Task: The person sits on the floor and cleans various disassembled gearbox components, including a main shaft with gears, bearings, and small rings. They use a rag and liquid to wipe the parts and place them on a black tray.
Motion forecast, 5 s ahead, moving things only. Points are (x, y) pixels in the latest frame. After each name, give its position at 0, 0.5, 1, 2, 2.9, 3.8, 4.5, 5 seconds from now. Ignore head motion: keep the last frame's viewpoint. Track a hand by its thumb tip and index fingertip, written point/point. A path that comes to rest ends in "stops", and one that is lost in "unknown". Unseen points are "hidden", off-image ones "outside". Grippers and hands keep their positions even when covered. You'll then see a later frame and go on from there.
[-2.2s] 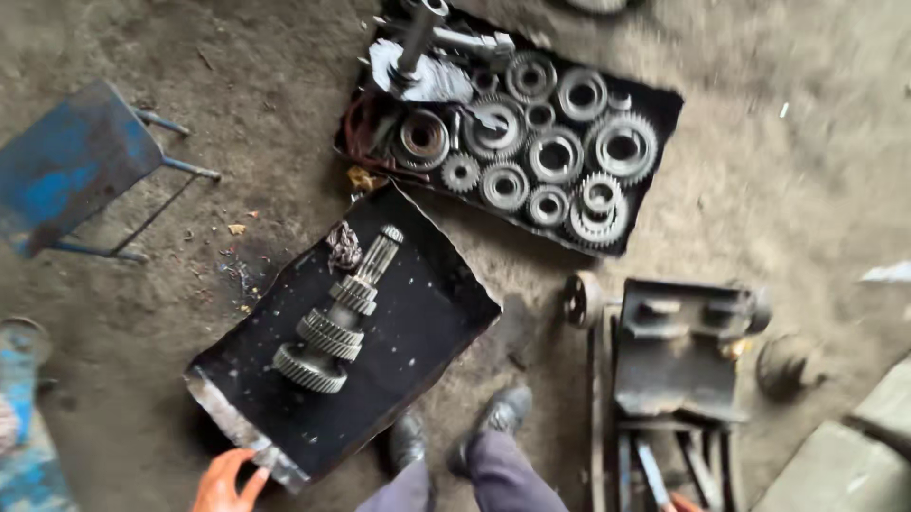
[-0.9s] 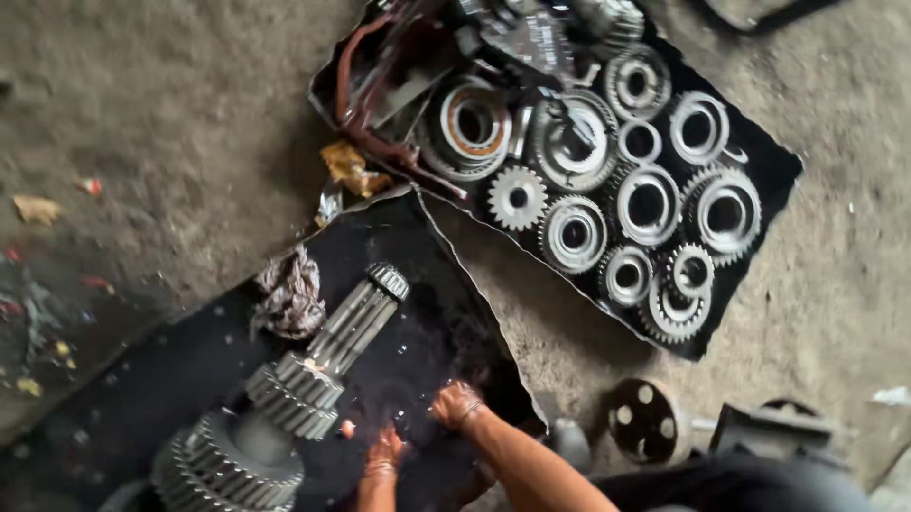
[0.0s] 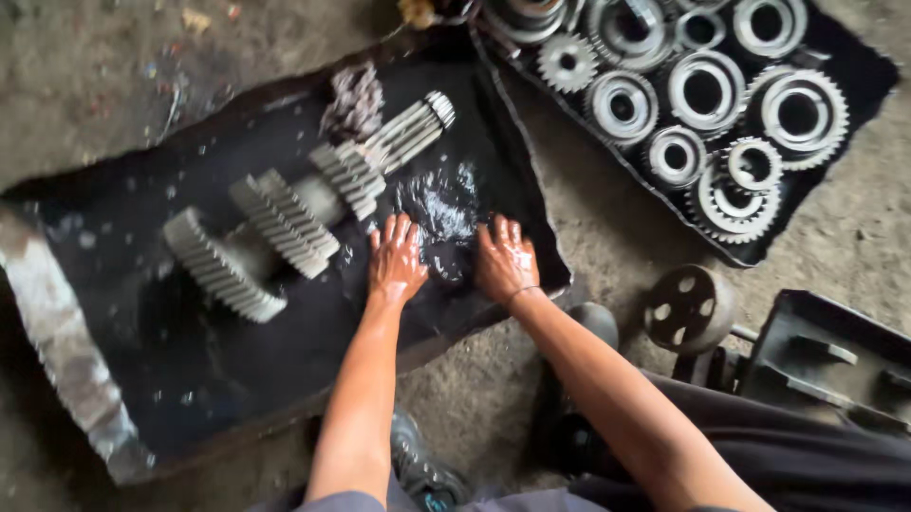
dirty crumpled rag: (353, 101) (353, 101) (353, 101) (349, 110) (447, 198) (446, 215) (447, 198) (453, 203)
small metal ring: hidden hidden (460, 239) hidden (418, 206) (425, 214) (429, 201) (432, 204)
left hand: (423, 257)/(415, 223) (423, 257)/(412, 222) (435, 220)/(444, 226) (414, 229)/(413, 235) (411, 205)/(413, 207) (414, 196)/(417, 202) (425, 199)/(425, 204) (431, 198)/(424, 183)
right hand: (479, 257)/(480, 226) (497, 273)/(486, 261) (475, 223)/(481, 220) (336, 107)/(333, 86) (453, 209)/(446, 184) (449, 228)/(452, 211) (444, 206)/(448, 196) (449, 210)/(453, 210)

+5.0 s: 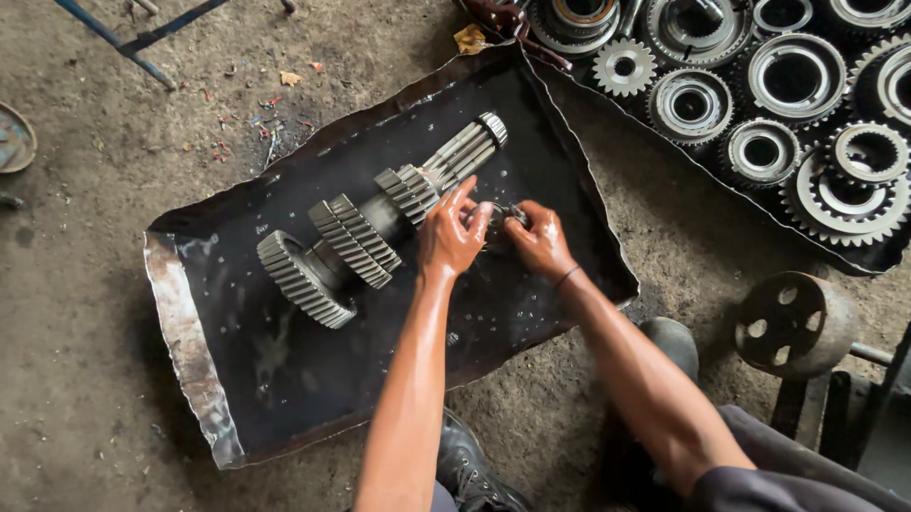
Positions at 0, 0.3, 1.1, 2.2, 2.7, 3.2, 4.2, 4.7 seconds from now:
dirty crumpled rag: (514, 216) (511, 213) (507, 223) (490, 242) (498, 229) hidden hidden hidden
small metal ring: (485, 212) (487, 214) (490, 218) (472, 224) (470, 228) (467, 232) (474, 225) (478, 222)
left hand: (484, 205)/(478, 193) (488, 203)/(486, 212) (479, 201)/(479, 222) (468, 203)/(472, 223) (485, 206)/(478, 229) (454, 206)/(464, 233) (466, 203)/(480, 216) (462, 198)/(480, 210)
right hand: (508, 221)/(512, 222) (502, 219)/(507, 215) (494, 225)/(498, 232) (480, 238)/(478, 251) (490, 235)/(503, 231) (474, 248)/(472, 261) (480, 221)/(476, 206) (532, 200)/(542, 163)

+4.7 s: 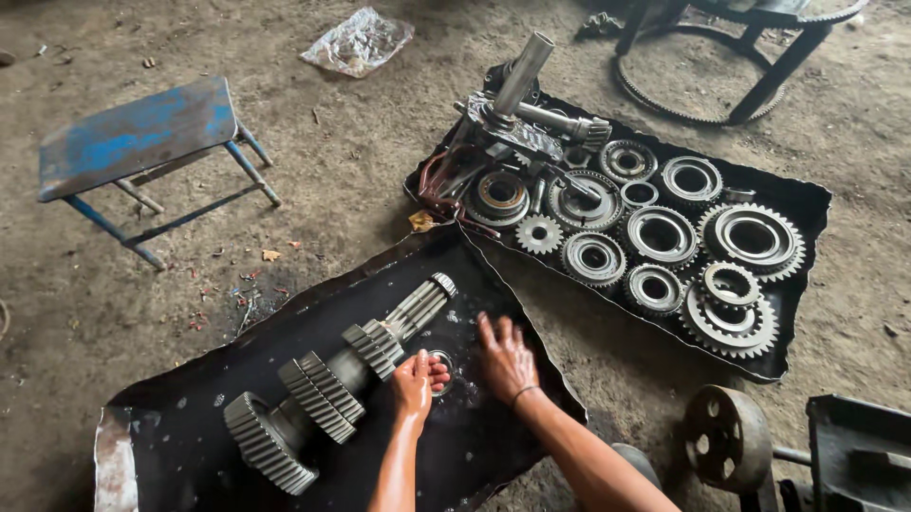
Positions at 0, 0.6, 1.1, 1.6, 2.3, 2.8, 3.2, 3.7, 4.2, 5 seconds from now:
dirty crumpled rag: hidden hidden (509, 348) (498, 346) hidden hidden (487, 369) (491, 396) stops
small metal ring: (437, 373) hidden hidden hidden (439, 374) (476, 362) (454, 384) (490, 311) (762, 317) (737, 341)
left hand: (423, 351)/(438, 362) (424, 362)/(437, 367) (467, 402)/(462, 371) (462, 381)/(458, 381) (413, 357)/(441, 351) (465, 371)/(470, 366) (445, 356)/(443, 347) (481, 318)/(479, 299) (453, 376)/(454, 370) (481, 410)/(464, 377)
right hand: (481, 349)/(487, 318) (465, 393)/(443, 375) (507, 352)/(503, 338) (502, 357)/(501, 339) (457, 414)/(437, 399) (487, 368)/(483, 364) (495, 377)/(493, 372) (516, 314)/(512, 314) (781, 318)/(777, 311) (737, 303)/(737, 301)

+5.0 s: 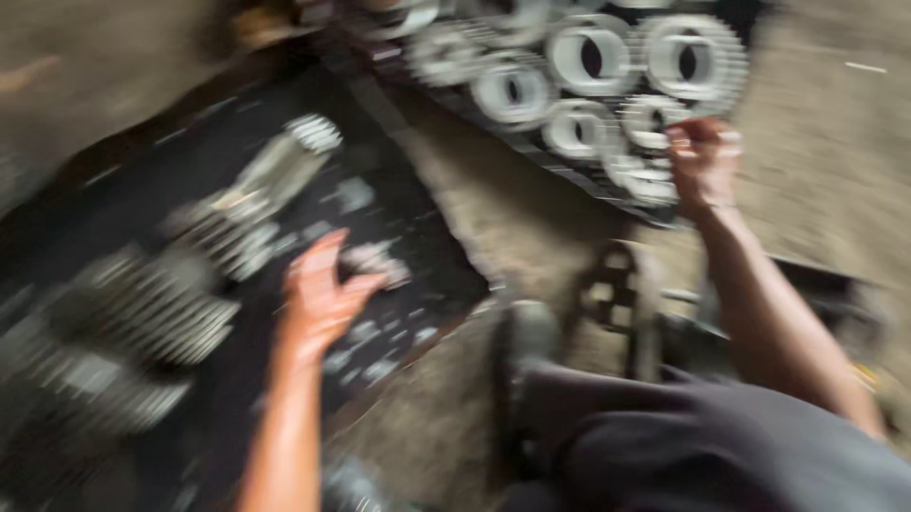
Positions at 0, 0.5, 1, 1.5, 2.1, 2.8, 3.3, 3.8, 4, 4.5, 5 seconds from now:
dirty crumpled rag: (374, 265) (302, 280) (262, 349) (251, 342) stops
left hand: (370, 285)/(343, 249) (284, 302)/(279, 278) (258, 386)/(246, 355) (304, 352)/(289, 324) (294, 326)/(269, 302) (309, 257)/(288, 232) (325, 290)/(315, 289) (331, 298)/(324, 301) (326, 299)/(318, 298) (314, 282)/(318, 281) (305, 270)/(313, 274)
right hand: (672, 134)/(671, 132) (359, 244)/(347, 214) (362, 287)/(346, 252) (345, 297)/(335, 288) (329, 225)/(320, 223) (352, 187)/(352, 190) (372, 247)/(361, 227) (378, 263)/(361, 237) (372, 269)/(360, 251) (341, 254)/(346, 247) (328, 258)/(338, 267)

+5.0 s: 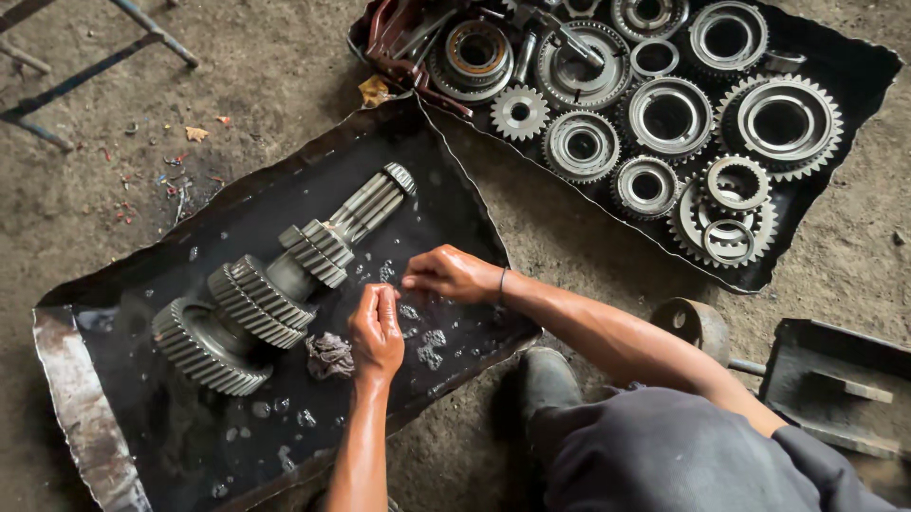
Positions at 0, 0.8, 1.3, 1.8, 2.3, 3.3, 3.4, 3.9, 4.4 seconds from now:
large thin snap ring: (403, 289) (378, 252) (387, 250) (392, 246) (457, 109) (477, 20) (472, 14) (470, 14) (479, 12)
roller bearing with orange cage: (477, 50) (477, 50) (477, 50) (477, 50) (477, 50) (477, 50) (477, 50) (476, 24) (488, 21)
left hand: (387, 291)/(392, 296) (349, 284)/(358, 274) (367, 286)/(363, 271) (398, 288)/(390, 281) (399, 286)/(396, 271) (400, 305)/(396, 295) stops
right hand: (407, 283)/(414, 292) (416, 268)/(409, 263) (425, 263)/(416, 257) (425, 267)/(418, 268) (488, 129)/(481, 138) (493, 23)/(511, 10) (475, 39)/(492, 18) (455, 61)/(467, 34) (469, 45)/(479, 26)

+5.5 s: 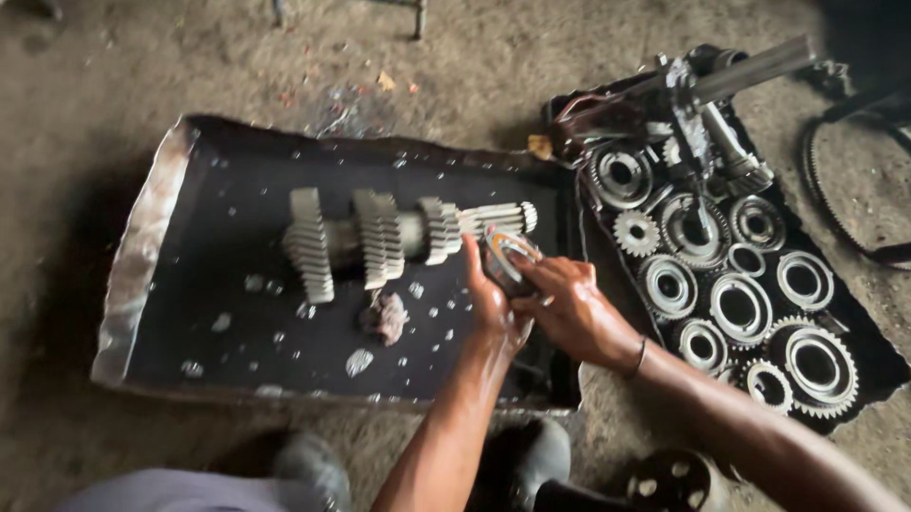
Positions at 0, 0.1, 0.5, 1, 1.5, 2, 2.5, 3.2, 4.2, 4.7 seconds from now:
large thin snap ring: hidden hidden (509, 269) (513, 264) (523, 262) (524, 263) (541, 278) (536, 287) (521, 294) (524, 294)
roller bearing with orange cage: (511, 262) (517, 258) (527, 256) (522, 254) (520, 262) (508, 261) (526, 272) (532, 277) stops
left hand: (457, 239)/(517, 244) (453, 240)/(507, 238) (439, 254)/(491, 215) (460, 248)/(495, 209) (484, 259)/(497, 215) (468, 257)/(497, 217) (492, 260)/(518, 226) (487, 264)/(516, 237) (477, 274)/(511, 272) (486, 272)/(511, 277)
right hand: (522, 309)/(518, 258) (525, 306)/(518, 265) (542, 322)/(513, 294) (539, 318)/(540, 301) (566, 285)/(563, 272) (578, 271)/(552, 264) (592, 265)/(573, 286) (580, 262)/(566, 274) (543, 310)/(551, 301) (535, 312)/(537, 298)

